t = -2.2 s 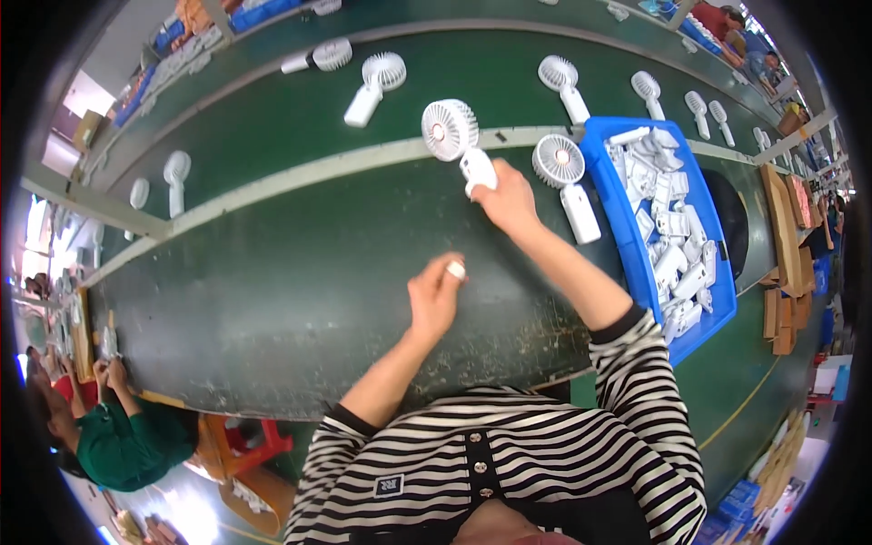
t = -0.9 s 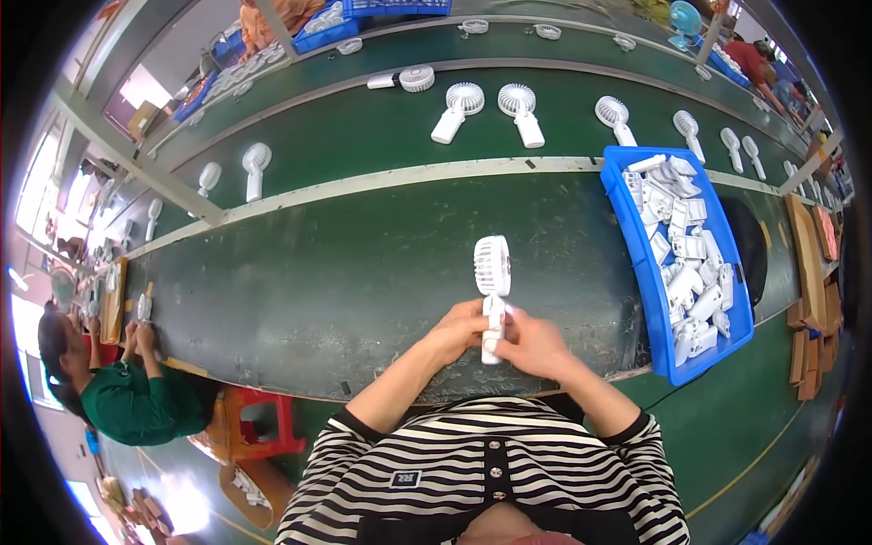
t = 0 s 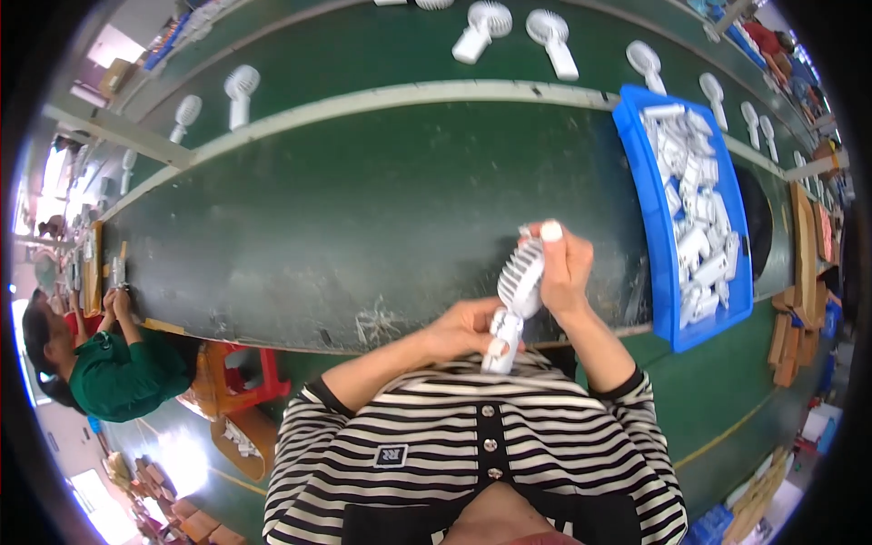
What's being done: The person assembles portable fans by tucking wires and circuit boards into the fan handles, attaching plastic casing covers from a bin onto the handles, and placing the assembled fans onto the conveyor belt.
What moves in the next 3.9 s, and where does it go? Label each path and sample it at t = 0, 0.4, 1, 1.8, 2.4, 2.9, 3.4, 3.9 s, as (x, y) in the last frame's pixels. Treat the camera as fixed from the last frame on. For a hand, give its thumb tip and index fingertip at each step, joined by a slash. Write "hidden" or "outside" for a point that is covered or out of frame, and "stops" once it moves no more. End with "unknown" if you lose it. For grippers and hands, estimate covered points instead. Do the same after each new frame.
white handheld fan: (515, 302) (499, 277) (495, 288) (500, 298) (510, 295) (518, 301) (475, 225) (440, 236)
white plastic handle cover: (508, 343) (501, 326) (503, 339) (505, 349) (507, 347) (506, 348) (494, 272) (497, 263)
left hand: (508, 348)/(525, 317) (503, 328)/(510, 288) (496, 347)/(502, 306) (499, 355)/(506, 315) (502, 355)/(512, 324) (500, 353)/(511, 316) (487, 264)/(490, 239) (441, 241)/(463, 245)
right hand: (547, 229)/(529, 234) (528, 250)/(543, 219) (486, 326)/(493, 302) (489, 338)/(504, 313) (527, 255)/(525, 220) (562, 251)/(539, 244) (491, 296)/(513, 252) (501, 287)/(519, 246)

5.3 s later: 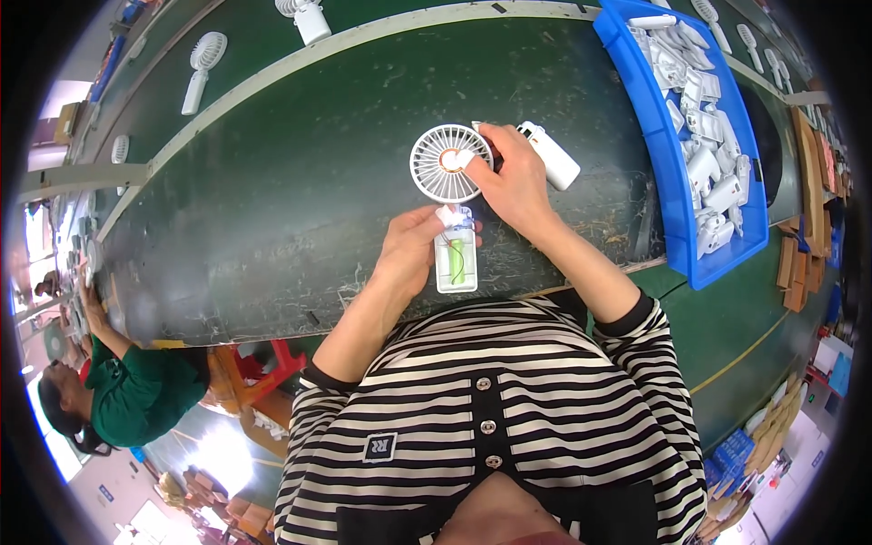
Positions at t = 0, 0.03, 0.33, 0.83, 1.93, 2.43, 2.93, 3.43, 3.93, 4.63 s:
left hand: (449, 210)/(465, 213) (449, 211)/(466, 213) (447, 205)/(462, 205) (445, 206)/(458, 203) (440, 192)/(458, 197) (439, 193)/(457, 199) (446, 188)/(465, 194) (450, 190)/(468, 197) (434, 186)/(458, 186) (455, 206)/(467, 203)
right hand: (473, 158)/(480, 130) (474, 159)/(482, 131) (484, 210)/(482, 199) (483, 221)/(477, 209) (485, 212)/(485, 200) (483, 210)/(485, 199) (486, 207)/(487, 196) (487, 207)/(489, 196) (491, 212)/(486, 200) (486, 220)/(484, 212)

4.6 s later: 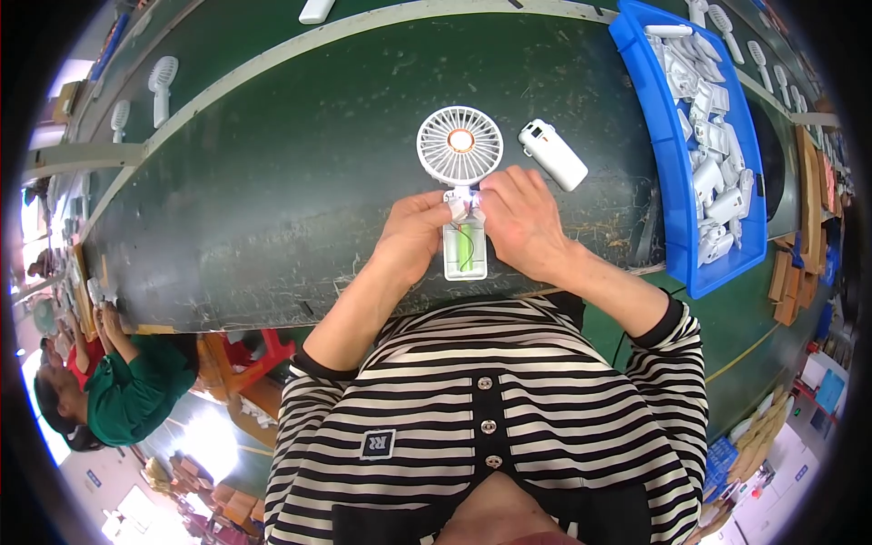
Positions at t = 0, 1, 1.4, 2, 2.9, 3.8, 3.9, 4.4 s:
white handheld fan: (462, 185) (466, 184) (436, 162) (436, 161) (442, 173) (445, 165) (444, 166) (452, 174)
left hand: (459, 201)/(470, 198) (465, 194)/(475, 199) (448, 178)/(458, 176) (445, 179)/(452, 172) (450, 190)/(457, 190) (449, 176)/(457, 178) (449, 176)/(457, 178) (459, 183)/(470, 185)
right hand: (489, 217)/(489, 208) (492, 213)/(490, 209) (491, 207)/(484, 174) (491, 219)/(483, 171) (489, 241)/(462, 223) (480, 191)/(468, 181) (478, 191)/(468, 182) (563, 179)/(577, 144)

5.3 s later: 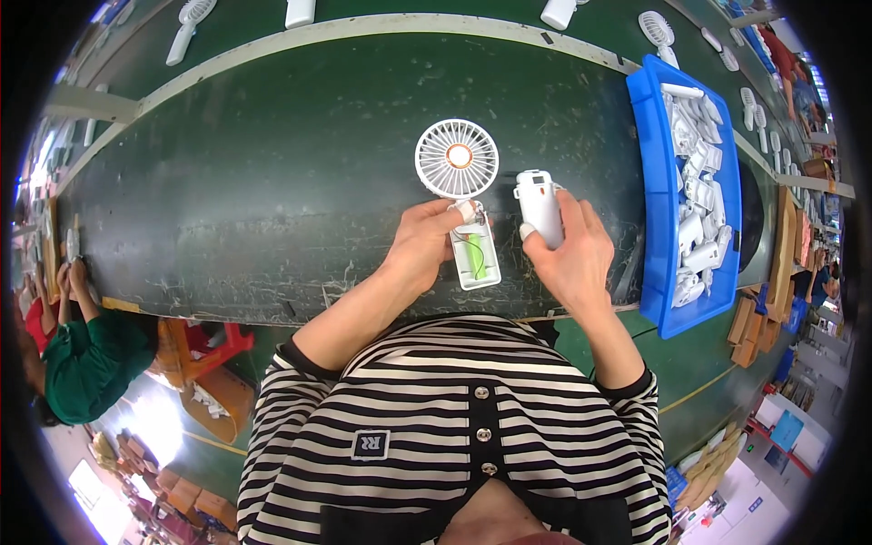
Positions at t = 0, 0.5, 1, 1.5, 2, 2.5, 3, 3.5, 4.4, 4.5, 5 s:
white handheld fan: (462, 196) (463, 192) (462, 191) (463, 191) (462, 190) (458, 179) (459, 178) (464, 182) (464, 176) (465, 175) (500, 163)
white plastic handle cover: (540, 208) (475, 239) (470, 235) (472, 237) (473, 240) (488, 233) (492, 232) (493, 237) (490, 230) (489, 229) (513, 224)
left hand: (470, 205)/(480, 209) (449, 180)/(472, 195) (447, 179)/(473, 195) (472, 197)/(480, 207) (469, 196)/(478, 203) (472, 199)/(487, 190) (477, 200)/(492, 187) (481, 206)/(493, 192) (486, 193)/(493, 186) (487, 187)/(494, 181) (488, 173)/(506, 179)
right hand: (538, 231)/(561, 192) (480, 267)/(495, 220) (473, 262)/(490, 218) (472, 263)/(493, 225) (468, 289)/(497, 231) (464, 238)/(471, 220) (466, 237)/(475, 216) (466, 244)/(474, 231) (463, 230)/(466, 215) (466, 226)/(467, 209) (494, 221)/(482, 209)

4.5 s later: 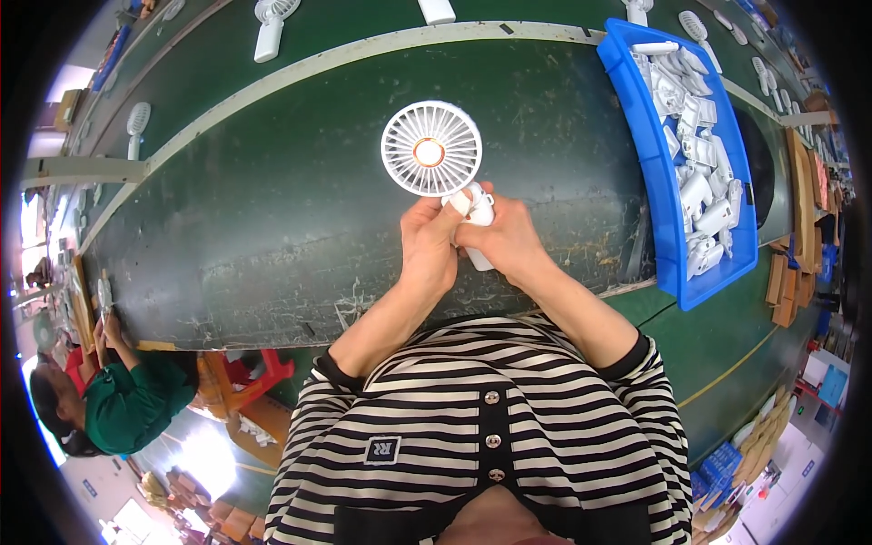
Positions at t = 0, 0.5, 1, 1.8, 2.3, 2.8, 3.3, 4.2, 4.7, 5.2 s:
white handheld fan: (446, 180) (473, 161) (443, 171) (431, 164) (438, 178) (496, 264) (496, 266) (423, 198) (409, 211) (443, 212)
white plastic handle cover: (477, 228) (496, 219) (473, 218) (461, 204) (471, 227) (498, 314) (496, 312) (458, 234) (500, 199) (499, 191)
left hand: (466, 188)/(474, 180) (460, 174)/(484, 175) (454, 187)/(465, 179) (444, 176)/(455, 171) (467, 221)/(473, 196) (497, 322)/(515, 294) (493, 320)/(513, 275) (418, 197)/(457, 198) (415, 222)/(434, 219) (443, 224)/(456, 220)
right hand: (455, 229)/(457, 211) (478, 219)/(468, 210) (445, 220)/(448, 212) (452, 229)/(484, 212) (471, 239)/(467, 231) (472, 172)/(465, 194) (515, 172)/(500, 189) (470, 264)/(478, 216) (500, 227)/(514, 184) (474, 238)/(465, 227)

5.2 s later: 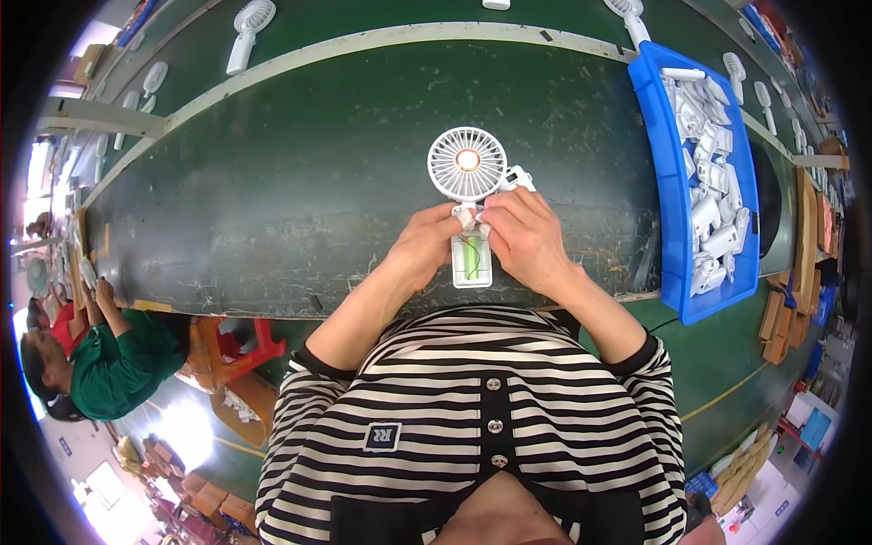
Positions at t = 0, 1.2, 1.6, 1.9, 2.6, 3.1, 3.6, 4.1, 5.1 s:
white handheld fan: (469, 200) (471, 198) (473, 194) (473, 193) (459, 190) (444, 186) (461, 181) (470, 193) (475, 193)
white plastic handle cover: hidden hidden hidden hidden hidden hidden hidden (488, 317) (512, 302)
left hand: (467, 212)/(479, 211) (469, 214)/(480, 213) (465, 199)/(480, 205) (464, 189)/(478, 202) (455, 206)/(465, 201) (449, 199)/(459, 199) (466, 193)/(474, 196) (477, 203)/(486, 206) (486, 206)/(494, 205)
right hand: (496, 229)/(489, 217) (495, 226)/(490, 214) (500, 223)/(498, 215) (497, 223)/(494, 215) (491, 227)/(486, 210) (716, 188)/(711, 172) (739, 177)/(739, 170) (522, 309)/(507, 298) (541, 320)/(517, 272)

